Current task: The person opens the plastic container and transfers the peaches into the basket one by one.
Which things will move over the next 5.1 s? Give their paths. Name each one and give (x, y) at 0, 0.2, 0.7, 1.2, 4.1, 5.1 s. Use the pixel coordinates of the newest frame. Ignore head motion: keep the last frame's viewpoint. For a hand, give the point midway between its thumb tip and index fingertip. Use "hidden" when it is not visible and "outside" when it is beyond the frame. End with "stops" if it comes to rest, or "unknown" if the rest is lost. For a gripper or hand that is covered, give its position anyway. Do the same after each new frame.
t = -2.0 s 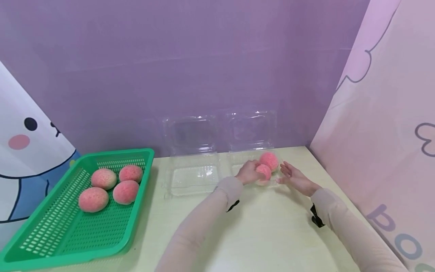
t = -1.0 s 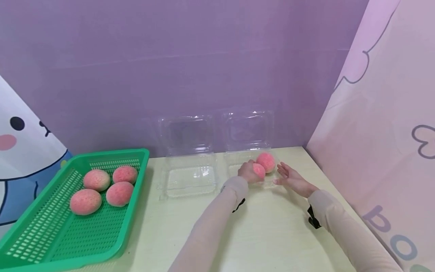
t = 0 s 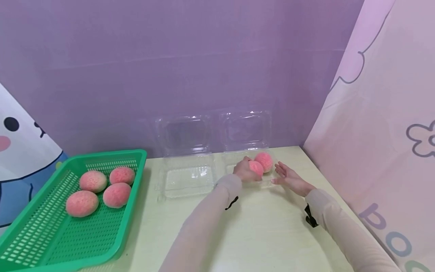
pink peach: (255, 169) (253, 167) (237, 163) (219, 165) hidden (71, 228)
left hand: (256, 170) (254, 168) (239, 163) (221, 166) unknown

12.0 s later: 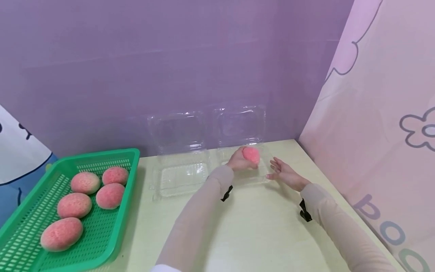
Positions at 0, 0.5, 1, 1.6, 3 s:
pink peach: (251, 156) (238, 154) (226, 153) (215, 160) (149, 166)
left hand: (252, 158) (239, 156) (226, 155) (217, 162) (152, 164)

